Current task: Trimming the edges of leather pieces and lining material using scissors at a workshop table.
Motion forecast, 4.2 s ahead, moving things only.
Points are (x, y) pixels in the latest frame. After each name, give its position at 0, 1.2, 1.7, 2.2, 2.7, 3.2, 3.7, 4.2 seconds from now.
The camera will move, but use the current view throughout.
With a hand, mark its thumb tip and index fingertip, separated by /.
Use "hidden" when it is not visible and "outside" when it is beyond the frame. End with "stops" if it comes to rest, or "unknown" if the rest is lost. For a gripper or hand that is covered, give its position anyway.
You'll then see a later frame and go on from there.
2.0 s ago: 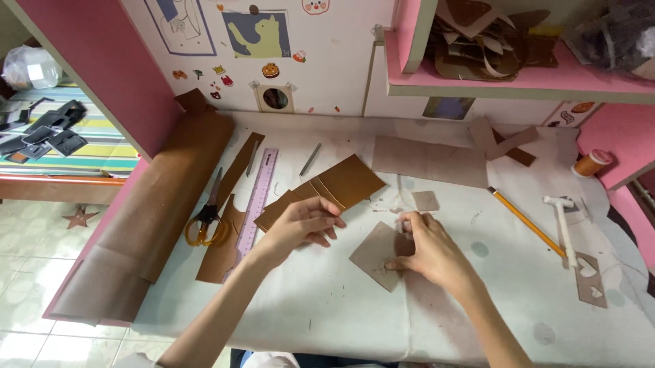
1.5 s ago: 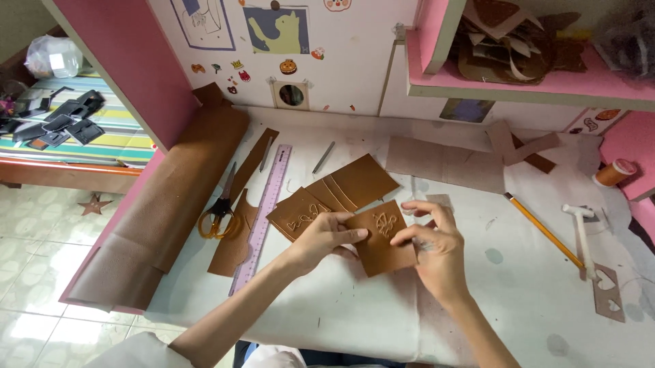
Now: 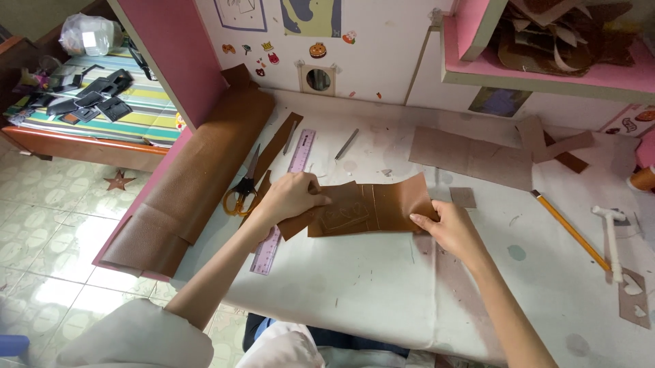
small square embroidered leather pocket: (409, 202) (406, 204) (402, 204) (405, 204) (410, 204) (450, 207) (421, 249) (392, 242)
leather wallet body with heart stitching: (363, 209) (375, 206) (371, 205) (371, 206) (375, 202) (405, 202) (378, 240) (357, 239)
left hand: (328, 201)/(317, 197) (354, 223)/(350, 189) (342, 230)/(351, 196) (321, 213)/(319, 176) (325, 206)/(323, 194) (337, 195)/(338, 185) (311, 229)/(313, 218) (299, 233)/(296, 231)
right hand: (418, 220)/(425, 218) (417, 203)/(424, 210) (414, 208)/(426, 214) (412, 199)/(436, 189) (409, 201)/(430, 207) (455, 210)/(460, 203) (426, 241)/(435, 242) (401, 241)/(422, 251)

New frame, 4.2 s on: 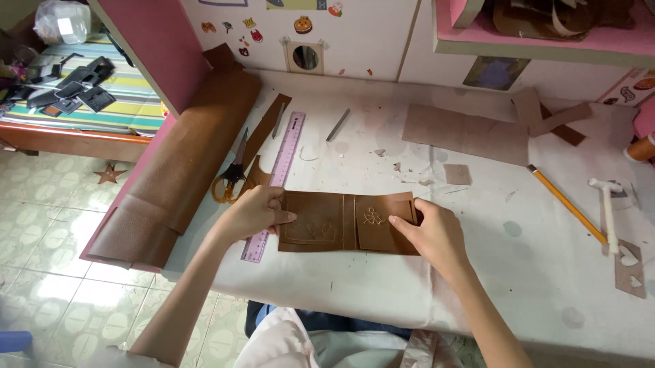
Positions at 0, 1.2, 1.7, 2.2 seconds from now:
small square embroidered leather pocket: (385, 224) (383, 217) (456, 207) (456, 207)
leather wallet body with heart stitching: (349, 222) (349, 223) (352, 227) (371, 206)
left hand: (290, 219)/(287, 216) (335, 235)/(340, 210) (352, 203)/(350, 190) (373, 179)/(371, 183)
right hand: (395, 222)/(417, 231) (382, 245)/(375, 230) (477, 359)/outside (543, 299)/(512, 297)

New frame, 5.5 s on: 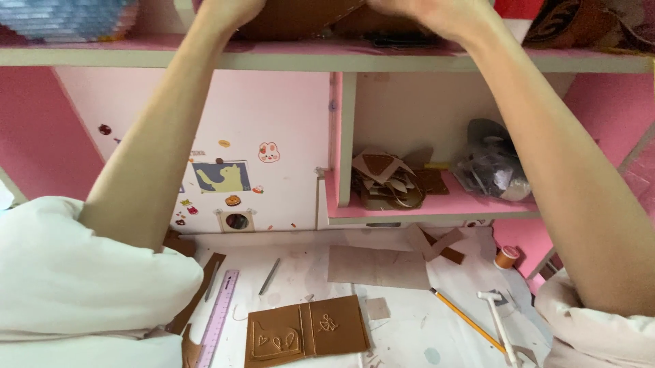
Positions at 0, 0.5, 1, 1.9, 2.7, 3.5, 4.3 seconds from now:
large stitched brown leather panel: hidden hidden (326, 38) outside (353, 358) (359, 363) (333, 356)

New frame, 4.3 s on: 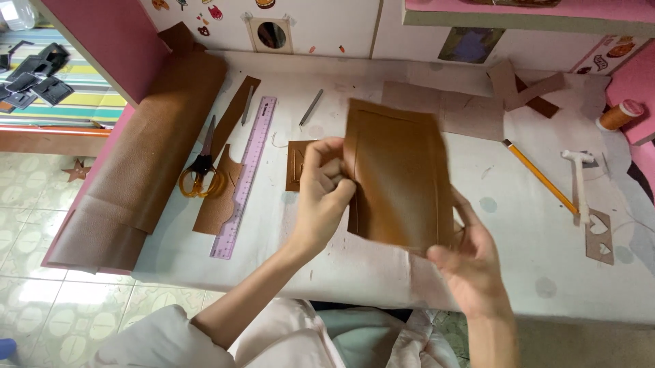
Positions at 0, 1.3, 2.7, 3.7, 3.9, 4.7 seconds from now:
large stitched brown leather panel: (397, 176) (399, 182) (384, 180) (368, 153) (352, 159) (344, 165)
orange-handled scissors: (203, 164) (203, 164) (200, 171) (313, 263) (316, 249) (314, 282)
left hand: (346, 186)/(345, 149) (398, 222)/(393, 205) (200, 192)/(187, 190) (324, 292)/(331, 277) (331, 271)/(328, 260) (319, 312)/(327, 309)
right hand: (434, 248)/(442, 187) (399, 220)/(397, 224) (396, 222)/(395, 216) (352, 192)/(352, 195) (339, 198)/(338, 206) (349, 198)/(347, 197)

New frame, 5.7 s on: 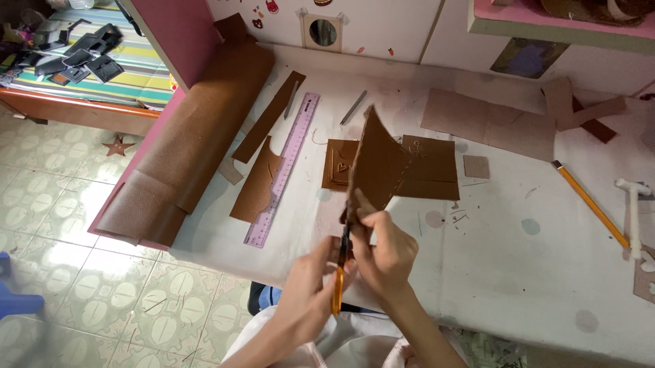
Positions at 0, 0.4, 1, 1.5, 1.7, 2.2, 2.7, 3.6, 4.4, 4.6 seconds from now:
large stitched brown leather panel: (377, 166) (382, 165) (380, 159) (381, 171) (376, 178) (350, 176) (348, 186) (406, 173) (430, 181) (431, 181)
orange-handled scissors: (343, 250) (337, 236) (345, 232) (338, 235) (318, 222) (339, 269) (328, 268) (346, 275) (345, 266) (343, 256)
left hand: (356, 259)/(356, 261) (343, 253)/(332, 263) (345, 259)/(339, 243) (333, 252)/(351, 263) (315, 241)/(334, 250) (334, 291)/(360, 294) (329, 278)/(349, 284) (343, 308)/(347, 287) (346, 290)/(374, 251) (331, 285)/(368, 266)
right hand: (357, 218)/(362, 228) (365, 218)/(366, 229) (367, 216)/(369, 231) (378, 215)/(376, 225) (383, 215)/(381, 231) (376, 213)/(382, 204) (360, 234)/(350, 221) (395, 172)/(382, 160) (415, 186)/(415, 177) (417, 190)/(413, 184)

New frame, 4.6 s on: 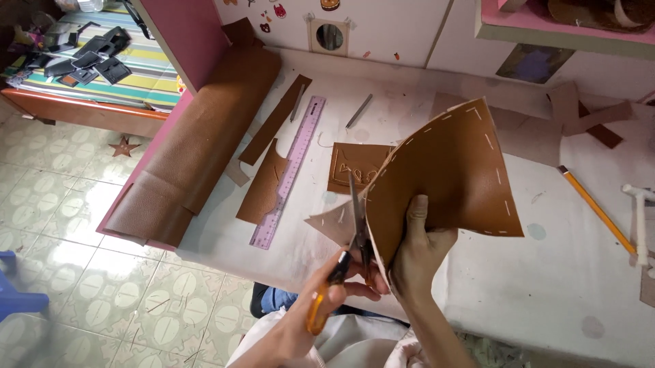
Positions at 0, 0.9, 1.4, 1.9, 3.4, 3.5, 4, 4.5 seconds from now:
large stitched brown leather panel: (438, 184) (444, 184) (447, 180) (460, 176) (426, 197) (421, 197) (426, 203) (447, 193)
orange-handled scissors: (350, 258) (353, 265) (361, 269) (333, 254) (360, 257) (356, 257) (359, 263) (373, 264)
left hand: (339, 286)/(375, 268) (345, 294)/(361, 288) (344, 302)/(368, 302) (335, 292)/(342, 288) (355, 278)/(370, 258) (344, 274)/(363, 248) (359, 282)/(370, 286) (371, 285)/(369, 301)
right hand: (424, 193)/(419, 186) (418, 198)/(412, 210) (419, 190)/(413, 197) (466, 183)/(461, 181) (412, 209)/(399, 197) (409, 212)/(399, 196) (409, 221)/(401, 210) (426, 210)/(423, 199)

